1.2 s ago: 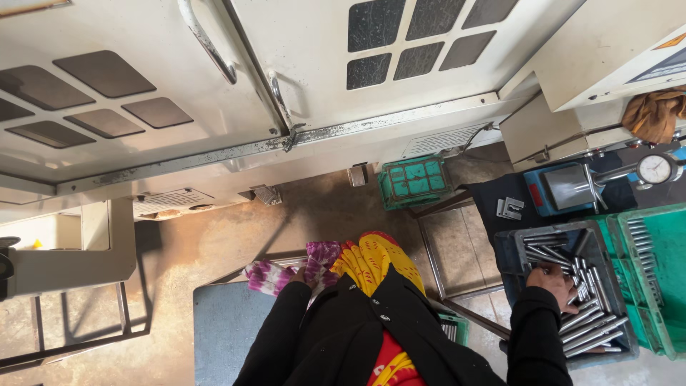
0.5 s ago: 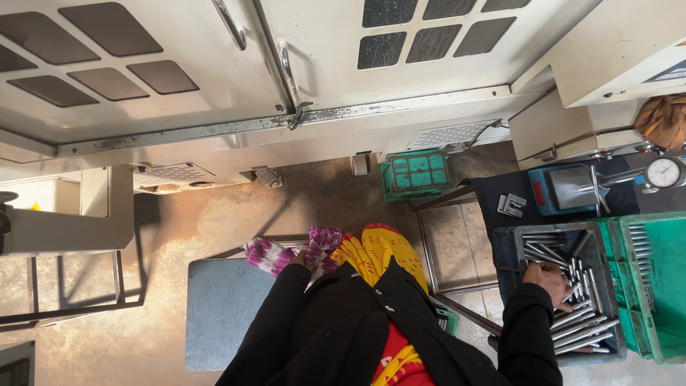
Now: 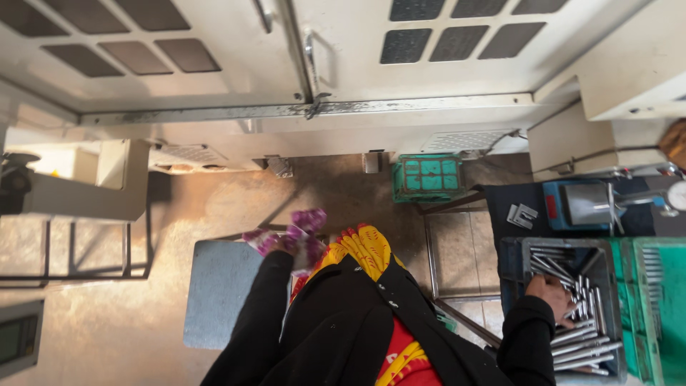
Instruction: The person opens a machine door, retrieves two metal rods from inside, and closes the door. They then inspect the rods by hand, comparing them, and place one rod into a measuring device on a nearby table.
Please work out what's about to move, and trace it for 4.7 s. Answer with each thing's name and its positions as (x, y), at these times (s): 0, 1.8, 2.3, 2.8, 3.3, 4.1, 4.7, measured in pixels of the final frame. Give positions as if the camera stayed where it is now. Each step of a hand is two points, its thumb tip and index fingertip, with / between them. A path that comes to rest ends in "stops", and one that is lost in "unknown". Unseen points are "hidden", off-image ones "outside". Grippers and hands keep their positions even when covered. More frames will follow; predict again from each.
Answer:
purple and white cloth: (289, 236) (319, 247) (243, 239) (191, 271) (190, 277) stops
left hand: (305, 239)/(293, 230) (319, 252)/(298, 239) (224, 244)/(206, 238) (199, 277)/(162, 278) (319, 286)/(305, 275) (325, 261)/(322, 249) (315, 277)/(313, 270)

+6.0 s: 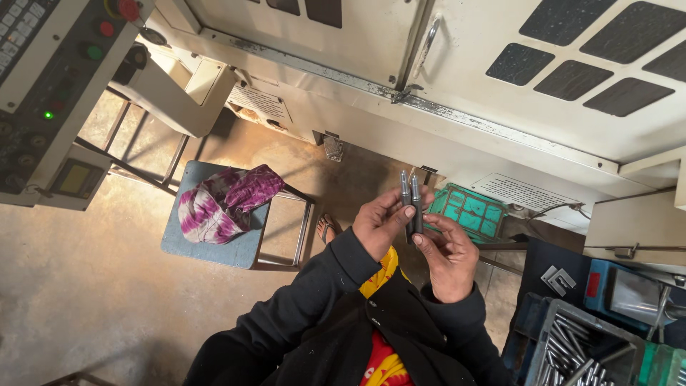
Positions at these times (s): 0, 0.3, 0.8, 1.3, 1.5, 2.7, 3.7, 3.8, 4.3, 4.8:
cream sliding machine door with long handle: (327, 24) (327, 24) (327, 24) (327, 24) (327, 24) outside outside outside outside outside
cream sliding machine door with short handle: (557, 75) (557, 75) (557, 75) (557, 75) (557, 75) (527, 52) (561, 60) (561, 60) (558, 62) (555, 56)
steel rod: (417, 204) (415, 221) (388, 273) (406, 219) (397, 171) (435, 39) (435, 52) stops
steel rod: (406, 202) (405, 219) (383, 278) (393, 231) (380, 203) (411, 1) (403, 0) outside outside outside
left hand: (410, 211)/(421, 187) (411, 233)/(418, 217) (386, 253)/(388, 232) (383, 228)/(384, 238) (381, 181)/(383, 189) outside outside/(424, 3) outside/(423, 3) outside/(395, 1) outside
right hand: (417, 239)/(428, 217) (420, 239)/(421, 230) (378, 284)/(385, 270) (400, 230)/(402, 202) (399, 179)/(396, 176) (435, 33)/(422, 56) (427, 34)/(421, 55) (427, 34)/(421, 56) (426, 36)/(419, 63) (424, 40)/(422, 61)

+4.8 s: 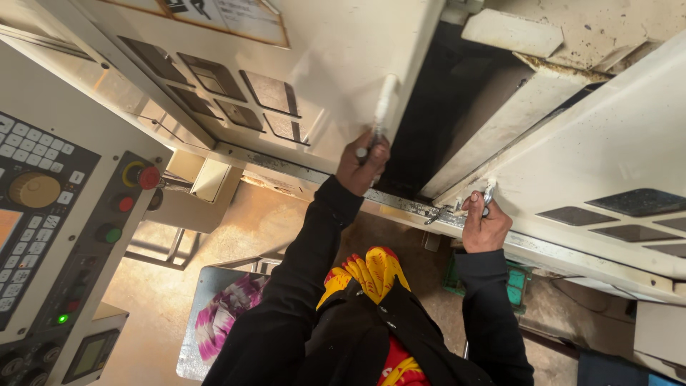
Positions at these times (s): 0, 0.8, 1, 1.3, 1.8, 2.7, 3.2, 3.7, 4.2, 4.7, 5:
cream sliding machine door with long handle: (273, 86) (210, 74) (170, 58) (135, 44) outside stops
cream sliding machine door with short handle: (606, 188) (631, 201) (659, 215) (660, 250) hidden hidden hidden hidden hidden hidden hidden
steel rod: (486, 204) (507, 211) (566, 229) outside (446, 250) (332, 61) (303, 13) (305, 12) (306, 15) outside outside
steel rod: (362, 152) (256, 123) (207, 109) (151, 93) (308, 108) (299, 136) (294, 152) (300, 152) (302, 150) (297, 148) (295, 145)
machined steel rod: hidden hidden hidden hidden (296, 20) (296, 20) hidden hidden hidden (316, 21) (316, 20)
left hand: (381, 147)/(386, 150) (272, 109)/(272, 116) (218, 92)/(225, 102) (154, 75)/(171, 84) (309, 104)/(307, 97) (307, 158)/(314, 146) (296, 155)/(300, 142) (299, 159)/(301, 143) (301, 157)/(305, 143) (296, 156)/(299, 139) (291, 153)/(295, 137)
right hand: (474, 193)/(468, 203) (500, 199)/(504, 202) (561, 219)/(563, 222) (670, 254)/(659, 256) (456, 220)/(455, 214) (367, 60)/(356, 50) outside (288, 16)/outside (287, 21)/(324, 1) (298, 10)/outside (304, 0)/outside

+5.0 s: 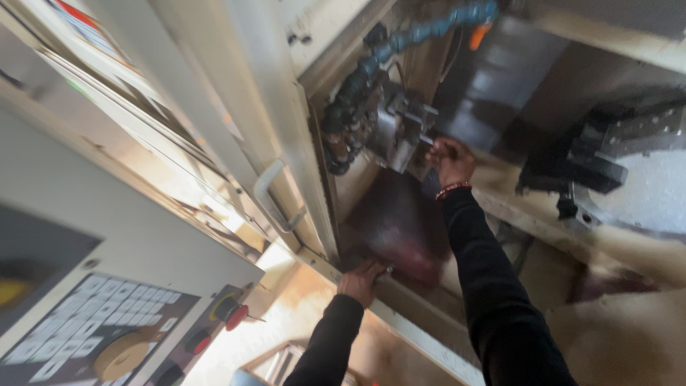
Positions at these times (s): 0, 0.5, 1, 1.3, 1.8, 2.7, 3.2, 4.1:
steel rod: (383, 272) (402, 291) outside outside outside (450, 363) (452, 364) (441, 366)
machined steel rod: (434, 144) (447, 323) outside outside outside hidden hidden outside
machined steel rod: hidden hidden outside outside outside (470, 374) (473, 375) (460, 373)
left hand: (376, 279)/(386, 264) (414, 286)/(411, 279) outside outside outside (460, 365)/(453, 350) (462, 366)/(453, 350) (449, 366)/(445, 347)
right hand: (437, 135)/(439, 131) (446, 339)/(448, 319) outside outside outside outside outside outside

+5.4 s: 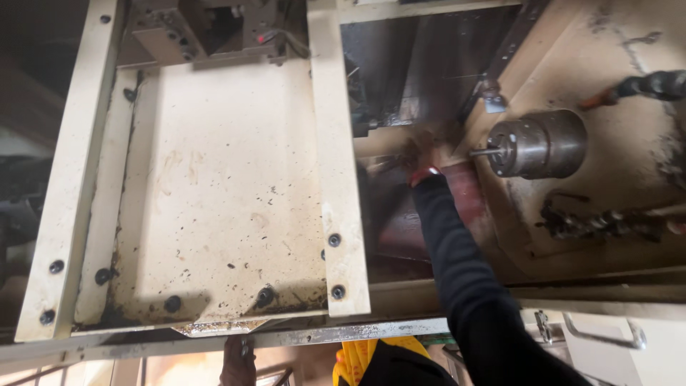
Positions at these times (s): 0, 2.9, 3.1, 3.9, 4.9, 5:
cream sliding machine door with long handle: hidden outside outside (14, 372) (130, 382) (139, 364)
cream sliding machine door with short handle: (632, 343) hidden hidden (550, 303) (433, 321) (435, 322)
steel rod: (245, 347) outside outside (149, 370) (257, 371) (255, 363)
machined steel rod: (249, 346) outside outside (153, 363) (261, 366) (258, 359)
left hand: (252, 338)/(245, 328) outside outside (162, 355)/(177, 345) (274, 361)/(276, 344) (266, 358)/(265, 338)

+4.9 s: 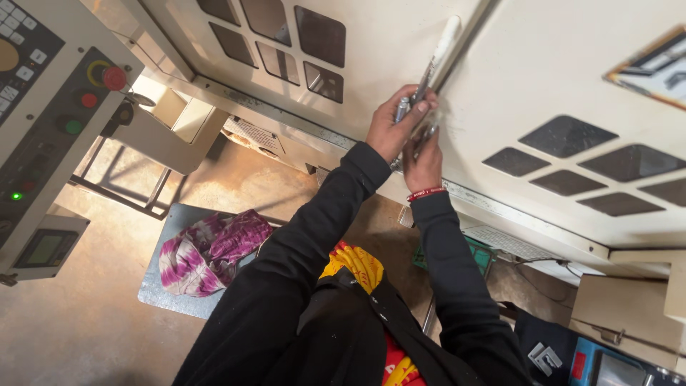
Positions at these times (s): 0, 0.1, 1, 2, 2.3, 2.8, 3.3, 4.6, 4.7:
cream sliding machine door with long handle: (322, 54) (321, 55) (337, 197) stops
cream sliding machine door with short handle: (568, 134) (568, 136) (543, 250) stops
steel rod: (401, 110) (390, 114) (386, 277) (400, 320) (398, 317) (400, 313) (408, 312) (408, 324) (408, 325)
machined steel rod: (406, 107) (394, 112) (407, 269) (407, 319) (407, 315) (408, 311) (414, 310) (414, 322) (414, 322)
left hand: (422, 105)/(429, 96) (404, 112)/(408, 99) (395, 305)/(403, 260) (384, 320)/(394, 309) (391, 327)/(395, 305) (386, 314)/(394, 298) (392, 311)/(398, 295) (394, 323)/(398, 310) (394, 321)/(397, 310)
right hand: (410, 141)/(425, 128) (408, 147)/(427, 130) (405, 298)/(400, 300) (399, 330)/(403, 317) (401, 328)/(401, 306) (400, 324)/(401, 298) (404, 322)/(405, 306) (405, 333)/(405, 315) (406, 333)/(404, 316)

